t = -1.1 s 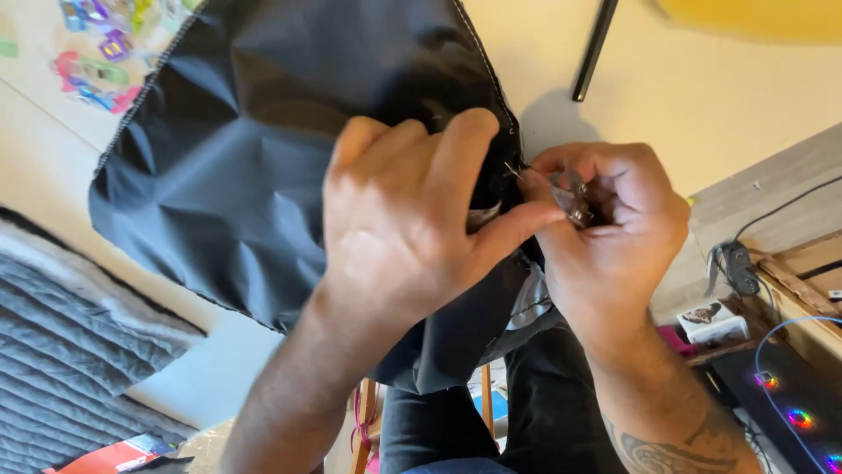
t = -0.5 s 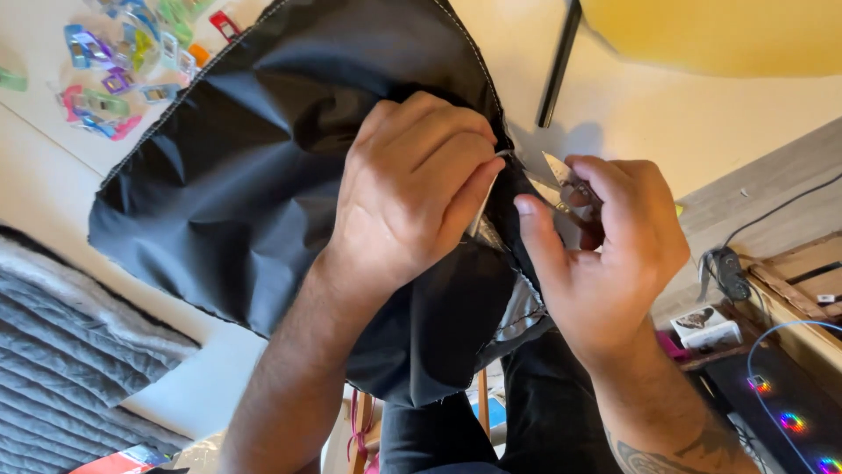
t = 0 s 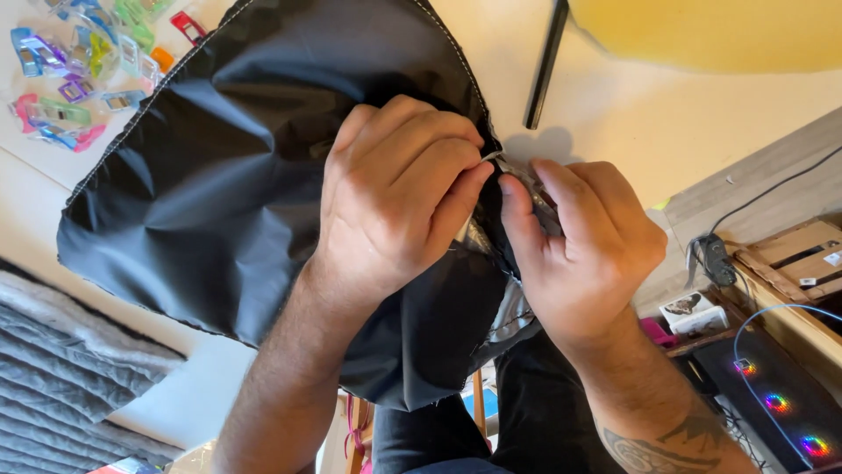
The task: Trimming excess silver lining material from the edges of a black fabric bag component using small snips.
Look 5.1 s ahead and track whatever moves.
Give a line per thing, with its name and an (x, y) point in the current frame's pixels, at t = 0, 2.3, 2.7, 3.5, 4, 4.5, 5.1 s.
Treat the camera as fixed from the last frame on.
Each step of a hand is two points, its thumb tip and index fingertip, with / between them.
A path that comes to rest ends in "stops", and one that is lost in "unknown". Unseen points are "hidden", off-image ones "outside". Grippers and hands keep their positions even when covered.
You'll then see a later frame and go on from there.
black fabric bag with silver lining: (296, 198) (347, 400) stops
small metal thread snips: (539, 200) outside outside outside (603, 248) (570, 266) (530, 288)
wooden chair with pink cushion: (359, 441) outside outside (496, 441) outside hidden hidden
left hand: (480, 147)/(467, 168) outside outside outside/(561, 463) (341, 393)/(290, 380) (213, 348)/(166, 306) (201, 426)/(132, 441)
right hand: (512, 173)/(536, 168) (839, 168)/outside outside outside (603, 253)/(592, 234) (514, 200)/(510, 204) (540, 224)/(527, 199)

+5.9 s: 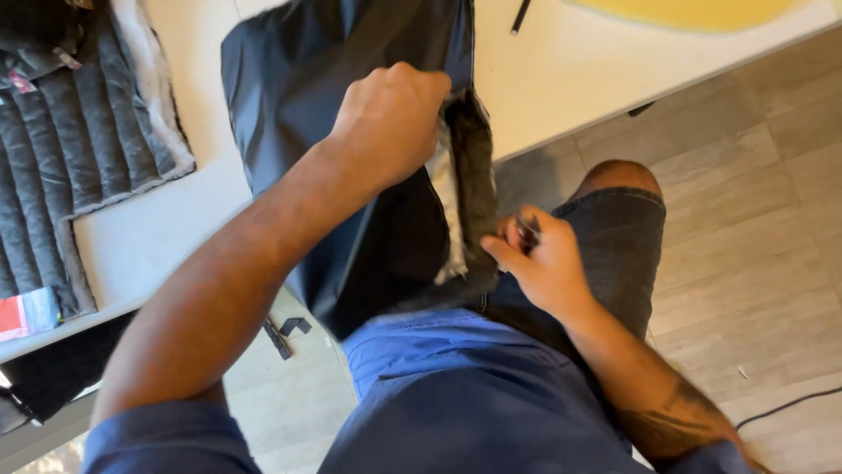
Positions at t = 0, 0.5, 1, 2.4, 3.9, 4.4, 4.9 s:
black fabric bag with silver lining: (362, 178) (399, 170) (408, 76) (419, 69) (432, 62) stops
small metal thread snips: (526, 233) (584, 195) (509, 167) (501, 165) (514, 143) stops
left hand: (411, 118)/(420, 115) (481, 136)/(458, 138) (482, 100)/(461, 119) (480, 89)/(454, 117) (507, 68)/(488, 87) (508, 72)/(485, 89) (502, 69)/(484, 86)
right hand: (486, 239)/(520, 251) (561, 202)/(546, 203) (524, 156)/(488, 179) (509, 155)/(490, 181) (523, 134)/(498, 156) stops

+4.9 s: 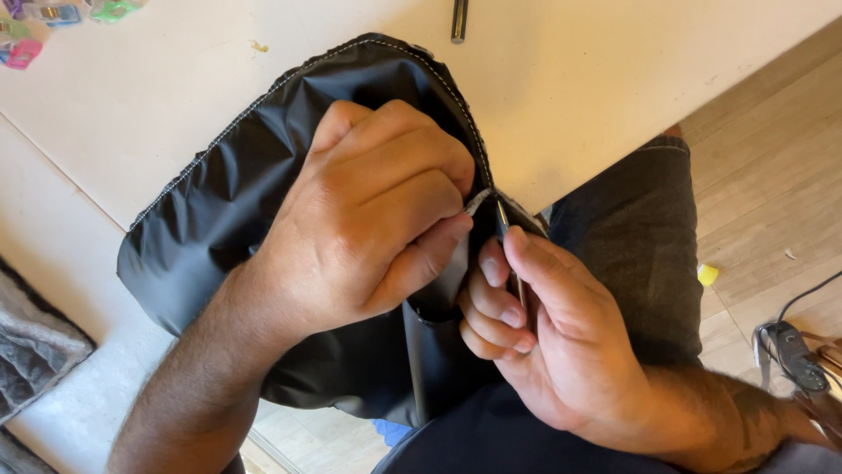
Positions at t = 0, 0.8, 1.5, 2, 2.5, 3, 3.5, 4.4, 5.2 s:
black fabric bag with silver lining: (335, 234) (322, 257) (310, 287) (327, 283) (332, 284) (325, 287) (353, 308) (303, 353) (283, 371)
small metal thread snips: (509, 246) (582, 212) (553, 296) (501, 272) (496, 273) (509, 279) (625, 198) (604, 262) (458, 248)
left hand: (462, 202)/(436, 221) (512, 220)/(406, 208) (456, 197)/(408, 221) (452, 206)/(414, 251) (428, 211)/(422, 256) (442, 215)/(421, 247) (352, 199)/(304, 225) (407, 188)/(379, 205) (396, 199)/(371, 225)
right hand: (516, 233)/(499, 282) (485, 199)/(531, 217) (593, 278)/(496, 301) (512, 245)/(479, 306) (499, 242)/(477, 301) (511, 265)/(499, 323) (511, 180)/(536, 175) (530, 237)/(526, 238) (462, 223)/(438, 272)

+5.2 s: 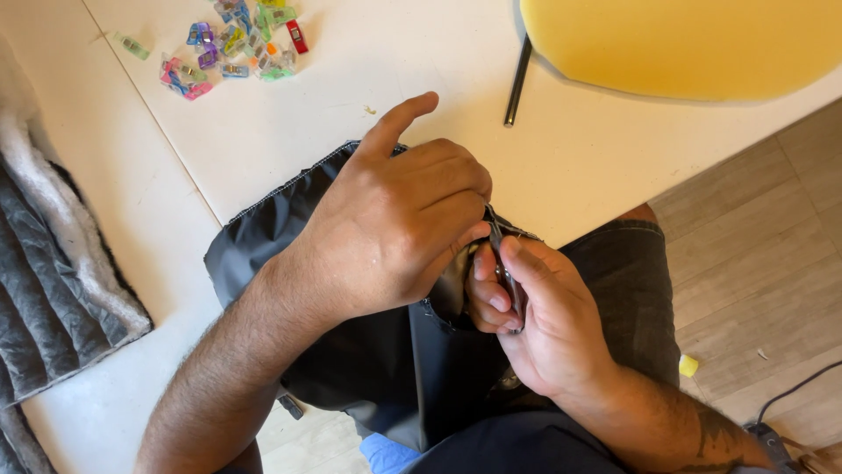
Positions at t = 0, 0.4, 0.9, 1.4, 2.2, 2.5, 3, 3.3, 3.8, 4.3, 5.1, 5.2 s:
black fabric bag with silver lining: (388, 316) (387, 312) (407, 309) (396, 309) (401, 312) (410, 297) (409, 312) (392, 308) (388, 312) (390, 312) (399, 305) (400, 303)
small metal thread snips: (504, 261) (519, 274) (596, 202) (520, 251) (580, 228) (578, 192) (570, 191) (545, 274) (504, 238) (505, 242) (593, 188) (597, 183)
left hand: (487, 206)/(463, 224) (482, 204)/(458, 217) (470, 177)/(440, 200) (477, 183)/(456, 198) (489, 197)/(455, 205) (439, 153)/(418, 171) (472, 172)/(449, 202) (468, 177)/(463, 187) (467, 186)/(463, 205) (470, 188)/(464, 209) (461, 190)/(439, 188) (452, 174)/(428, 189)
right hand: (510, 241)/(485, 279) (526, 260)/(498, 292) (523, 195)/(543, 196) (535, 237)/(490, 258) (504, 230)/(543, 172) (524, 184)/(540, 192) (514, 195)/(530, 198) (576, 259)/(508, 262) (514, 208)/(482, 253) (513, 209)/(485, 257) (522, 176)/(546, 158) (531, 169)/(552, 152)

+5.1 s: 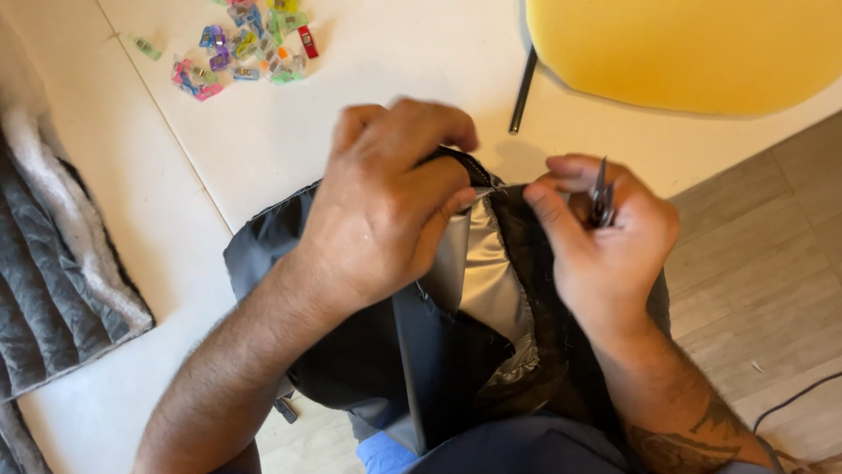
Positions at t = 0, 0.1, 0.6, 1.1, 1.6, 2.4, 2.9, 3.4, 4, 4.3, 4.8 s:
small metal thread snips: (601, 195) (605, 190) (514, 250) (522, 235) (522, 239) (580, 189) (564, 223) (534, 271) (525, 242) stops
left hand: (473, 194)/(453, 191) (466, 177)/(442, 191) (464, 178)/(461, 189) (471, 183)/(474, 190) (470, 186)/(472, 197) (436, 147)/(432, 158) (487, 171)/(455, 190) (481, 179)/(472, 193) (496, 196)/(479, 213) stops
right hand: (531, 181)/(555, 164) (540, 174)/(561, 158) (529, 228)/(483, 256) (534, 213)/(494, 242) (535, 218)/(494, 245) (533, 172)/(544, 198) (510, 194)/(527, 210) (550, 261)/(501, 279) (548, 218)/(499, 259) stops

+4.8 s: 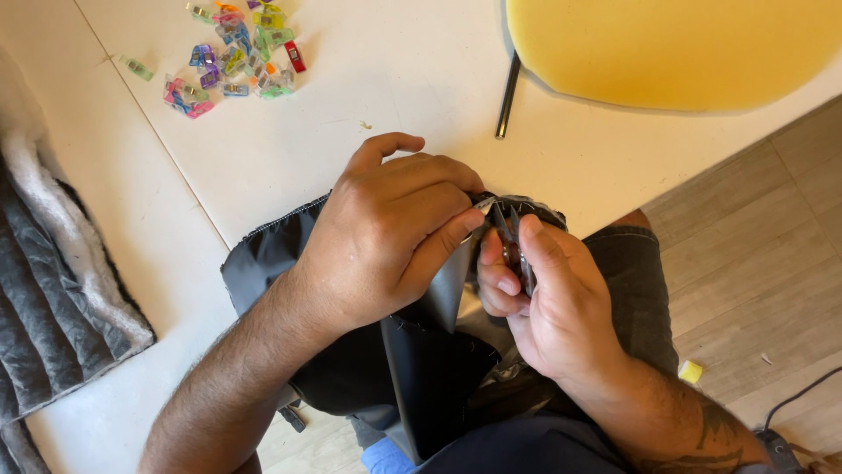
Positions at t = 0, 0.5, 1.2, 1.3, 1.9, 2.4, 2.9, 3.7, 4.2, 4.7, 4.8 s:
small metal thread snips: (512, 246) (508, 245) (553, 248) (611, 238) (562, 218) (573, 224) (577, 232) (576, 271) (513, 264) (516, 259) (524, 268)
left hand: (472, 204)/(463, 220) (472, 205)/(463, 220) (480, 208)/(465, 219) (480, 209)/(466, 218) (472, 212)/(420, 194) (459, 217)/(424, 212) (443, 206)/(433, 216) (468, 204)/(452, 219) (473, 226)/(463, 240) (485, 235)/(478, 239) (477, 230)/(468, 241)
right hand: (532, 220)/(486, 258) (527, 218)/(482, 261) (568, 235)/(530, 268) (634, 264)/(584, 215) (500, 187)/(513, 208) (510, 192)/(525, 210) (504, 203)/(524, 214) (618, 272)/(523, 263) (530, 239)/(483, 280) (524, 230)/(495, 279) (531, 237)/(508, 285)

